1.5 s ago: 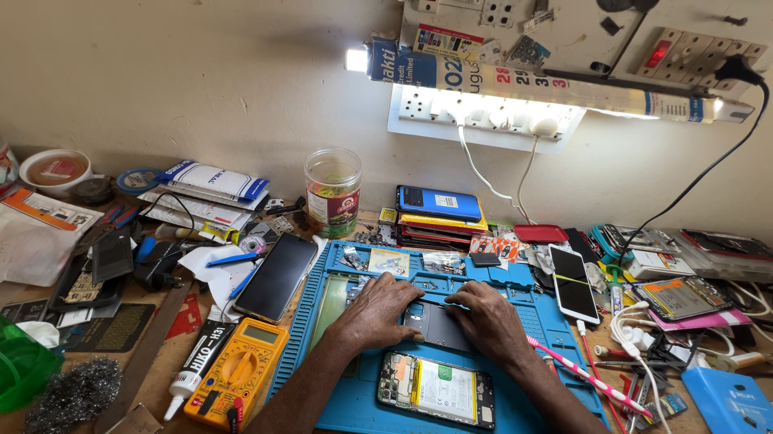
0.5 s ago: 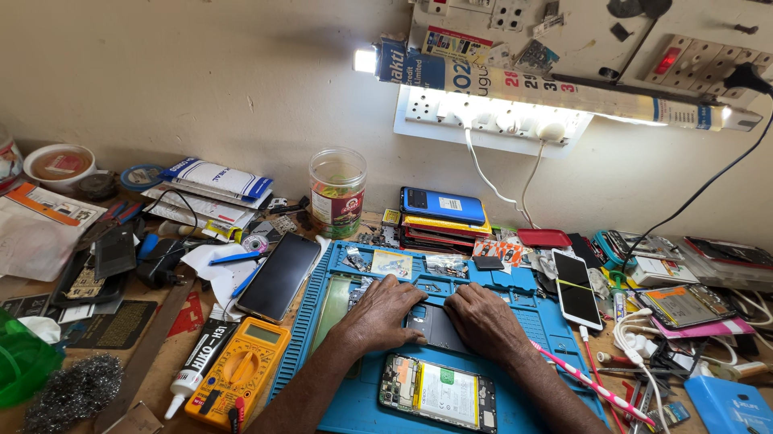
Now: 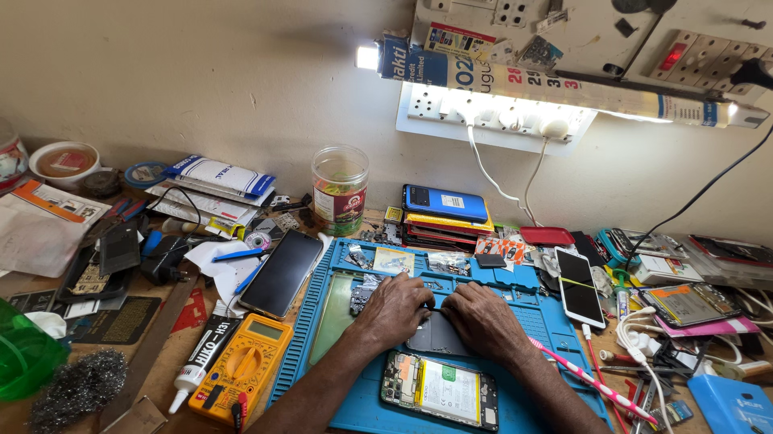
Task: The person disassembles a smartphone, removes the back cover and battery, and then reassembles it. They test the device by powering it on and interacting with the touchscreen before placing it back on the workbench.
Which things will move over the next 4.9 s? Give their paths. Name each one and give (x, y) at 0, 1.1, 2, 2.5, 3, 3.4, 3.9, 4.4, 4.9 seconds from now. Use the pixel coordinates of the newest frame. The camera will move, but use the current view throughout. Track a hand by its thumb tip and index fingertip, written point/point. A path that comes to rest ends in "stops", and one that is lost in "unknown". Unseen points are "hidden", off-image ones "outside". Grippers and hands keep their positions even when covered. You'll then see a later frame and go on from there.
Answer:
left hand: (430, 316)/(428, 308) (418, 303)/(422, 308) (411, 304)/(424, 309) (414, 302)/(423, 308) stops
right hand: (446, 315)/(450, 311) (441, 319)/(445, 314) (446, 314)/(442, 312) (439, 318)/(442, 312) (444, 317)/(444, 313) (472, 298)/(463, 290) (450, 323)/(445, 317) (444, 326)/(443, 320) (502, 309)/(505, 309)

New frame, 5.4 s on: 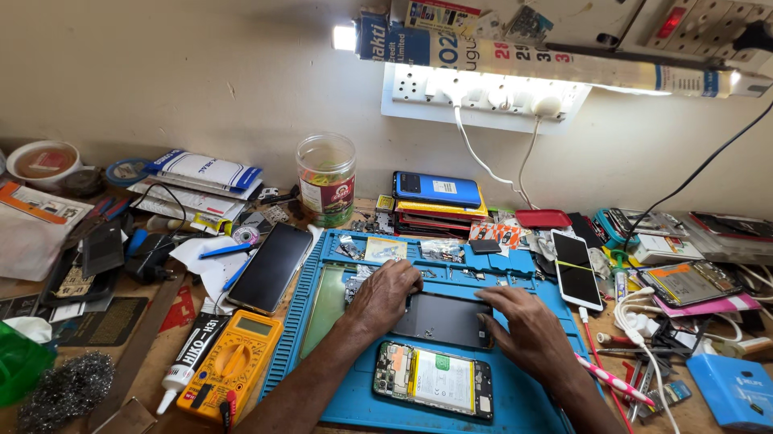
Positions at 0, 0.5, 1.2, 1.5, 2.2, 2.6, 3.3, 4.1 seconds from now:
dark phone back cover: (442, 319) (454, 299) (463, 311) (464, 295) (399, 302) (405, 309) (402, 308) (419, 320)
left hand: (409, 286)/(413, 288) (424, 291)/(425, 276) (414, 303)/(424, 301) (430, 283)/(432, 265) (357, 242)/(403, 242) (368, 243)/(409, 248) (371, 242)/(408, 249) (389, 249)/(421, 262)
right hand: (480, 320)/(479, 297) (496, 299)/(492, 288) (509, 334)/(507, 324) (516, 318)/(516, 303) (615, 339)/(611, 331) (698, 401)/(694, 395) outside/(678, 431) (569, 367)/(561, 350)

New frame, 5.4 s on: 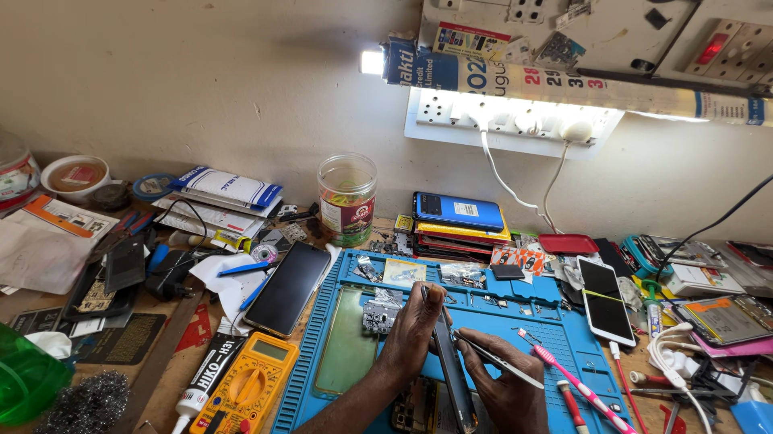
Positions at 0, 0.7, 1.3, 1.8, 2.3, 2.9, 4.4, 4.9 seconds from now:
dark phone back cover: (451, 362) (448, 355) (418, 330) (413, 329) (411, 327) (413, 336) (442, 323) (483, 325)
metal tweezers: (500, 362) (518, 347) (526, 406) (478, 401) (547, 345) (519, 349) (538, 336) (546, 345)
left hand: (428, 291)/(441, 305) (421, 284)/(441, 293) (389, 261)/(427, 269) (380, 257)/(423, 264) (376, 260)/(418, 266) (378, 263)/(422, 269) (428, 253)/(449, 259) (540, 286)/(500, 261)
right hand: (463, 352)/(462, 333) (486, 335)/(484, 320) (503, 399)/(493, 383) (470, 393)/(461, 382) (525, 335)/(525, 320) (505, 349)/(502, 333) (515, 331)/(520, 318) (525, 339)/(529, 327)

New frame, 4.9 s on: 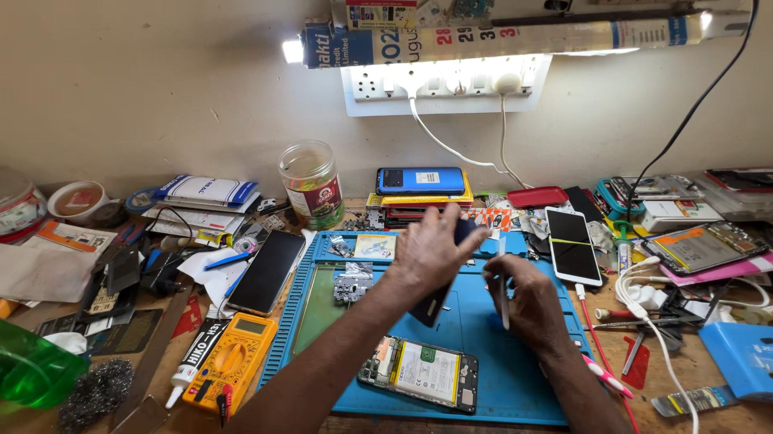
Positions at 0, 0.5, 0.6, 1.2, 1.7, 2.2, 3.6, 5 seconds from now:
dark phone back cover: (440, 277) (391, 282) (395, 289) (391, 309) (397, 313) (395, 315) (402, 317) (402, 319)
metal tweezers: (502, 287) (467, 318) (491, 292) (431, 286) (428, 285) (432, 283) (436, 287) (436, 288)
left hand: (484, 232)/(453, 215) (348, 222)/(393, 215) (352, 227)/(399, 220) (376, 238)/(427, 247) (389, 243)/(434, 250) (388, 245)/(434, 253) (393, 248)/(436, 258) (395, 246)/(433, 253)
right hand: (483, 285)/(484, 273) (454, 315)/(449, 303) (471, 290)/(467, 270) (402, 291)/(399, 272) (402, 289)/(403, 274) (408, 289)/(406, 275) stops

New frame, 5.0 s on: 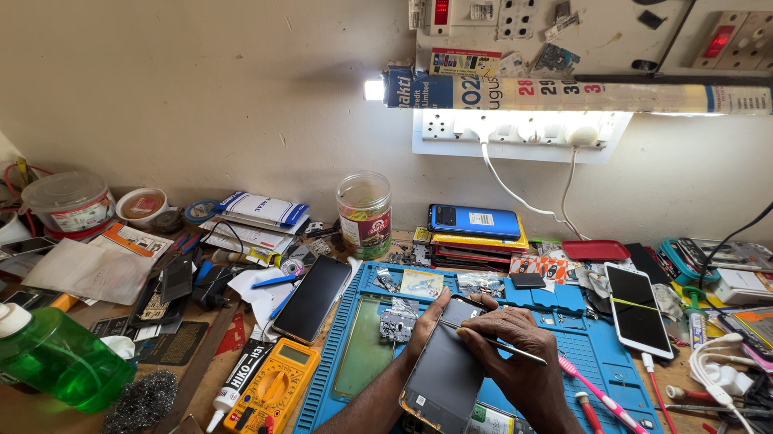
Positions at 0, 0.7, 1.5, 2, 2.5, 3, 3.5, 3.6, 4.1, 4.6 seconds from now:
dark phone back cover: (448, 366) (451, 368) (449, 365) (441, 343) (444, 337) (448, 353) (445, 360) (450, 355) (452, 359) (455, 360)
metal tweezers: (493, 341) (494, 341) (499, 339) (554, 315) (542, 317) (481, 354) stops
left hand: (444, 287)/(486, 300) (445, 288)/(490, 300) (444, 288)/(495, 308) (418, 275)/(482, 293) (413, 269)/(475, 287) (431, 275)/(480, 282) (438, 279)/(487, 289) stops
right hand: (465, 338)/(465, 326) (465, 336)/(466, 325) (471, 337)/(469, 327) (518, 303)/(522, 285) (508, 307)/(511, 292) (452, 351)/(450, 333) (452, 350)/(451, 333) (452, 348)/(453, 332) (456, 355)/(455, 340) (455, 355)/(455, 336)

